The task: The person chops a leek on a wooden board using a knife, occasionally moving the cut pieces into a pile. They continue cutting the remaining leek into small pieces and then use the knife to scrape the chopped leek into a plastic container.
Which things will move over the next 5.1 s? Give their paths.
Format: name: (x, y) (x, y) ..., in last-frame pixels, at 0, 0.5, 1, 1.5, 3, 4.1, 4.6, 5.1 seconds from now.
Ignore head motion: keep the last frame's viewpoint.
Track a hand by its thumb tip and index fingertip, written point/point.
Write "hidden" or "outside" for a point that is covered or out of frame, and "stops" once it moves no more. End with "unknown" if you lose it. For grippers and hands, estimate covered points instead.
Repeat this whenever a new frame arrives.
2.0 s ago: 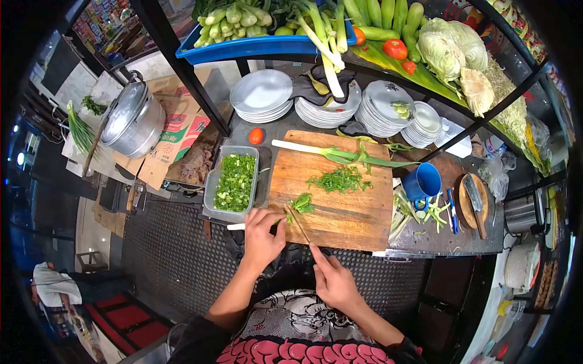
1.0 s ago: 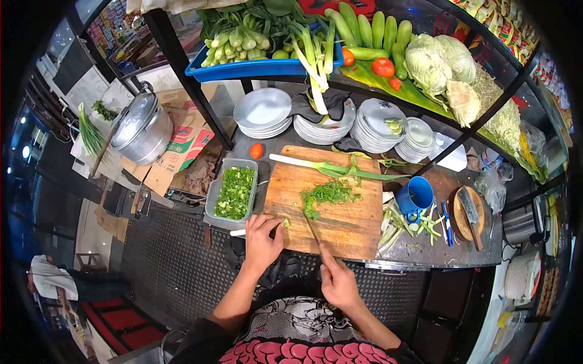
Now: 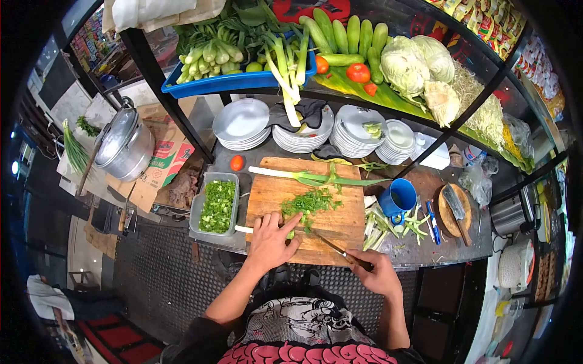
kitchen knife with dark handle: (341, 251) (343, 243) (337, 244) (305, 244) (282, 232) (282, 236) (284, 237) (286, 241)
short trimmed leek stalk: (264, 232) (261, 233) (259, 235) (247, 236) stops
left hand: (296, 240)/(300, 212) (290, 238)/(284, 215) (278, 239)/(279, 228) (263, 234)/(262, 225) (273, 230)/(273, 225) stops
right hand: (354, 267)/(350, 252) (358, 263)/(352, 248) (354, 262)/(349, 247) (320, 259)/(315, 244) (295, 268)/(290, 237) (293, 270)/(289, 242) (295, 272)/(290, 242) (297, 273)/(294, 247)

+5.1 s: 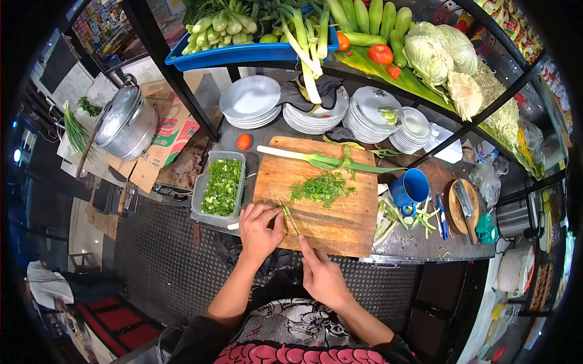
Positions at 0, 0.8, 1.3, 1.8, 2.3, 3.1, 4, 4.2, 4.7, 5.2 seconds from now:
kitchen knife with dark handle: (295, 227) (301, 233) (289, 223) (307, 249) (289, 224) (297, 243) (285, 221) (293, 241) (284, 223) (281, 219)
right hand: (305, 263)/(303, 235) (312, 274)/(311, 246) (297, 258)/(296, 227) (318, 289)/(315, 261) (300, 260)/(297, 230) (309, 283)/(306, 256) (292, 259)/(293, 227) (301, 278)/(300, 251) (290, 260)/(290, 231) (290, 255)/(289, 226)

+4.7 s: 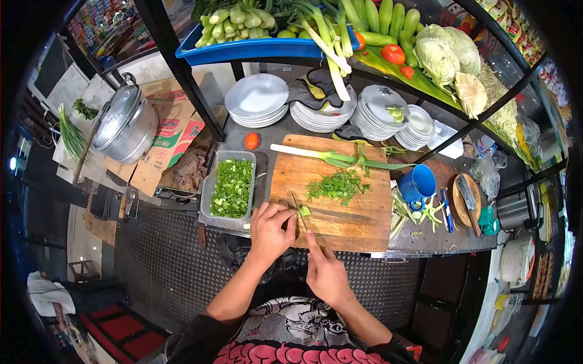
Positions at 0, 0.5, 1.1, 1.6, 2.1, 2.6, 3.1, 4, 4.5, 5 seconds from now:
kitchen knife with dark handle: (303, 223) (301, 218) (305, 226) (314, 246) (303, 224) (317, 251) (304, 225) (317, 243) (300, 223) (299, 218)
right hand: (311, 259)/(311, 230) (310, 255)/(309, 225) (311, 262)/(312, 231) (323, 283)/(321, 257) (310, 262)/(310, 230) (326, 288)/(324, 261) (309, 262)/(311, 231) (323, 283)/(325, 257) (305, 263)/(307, 230) (304, 257)/(306, 226)

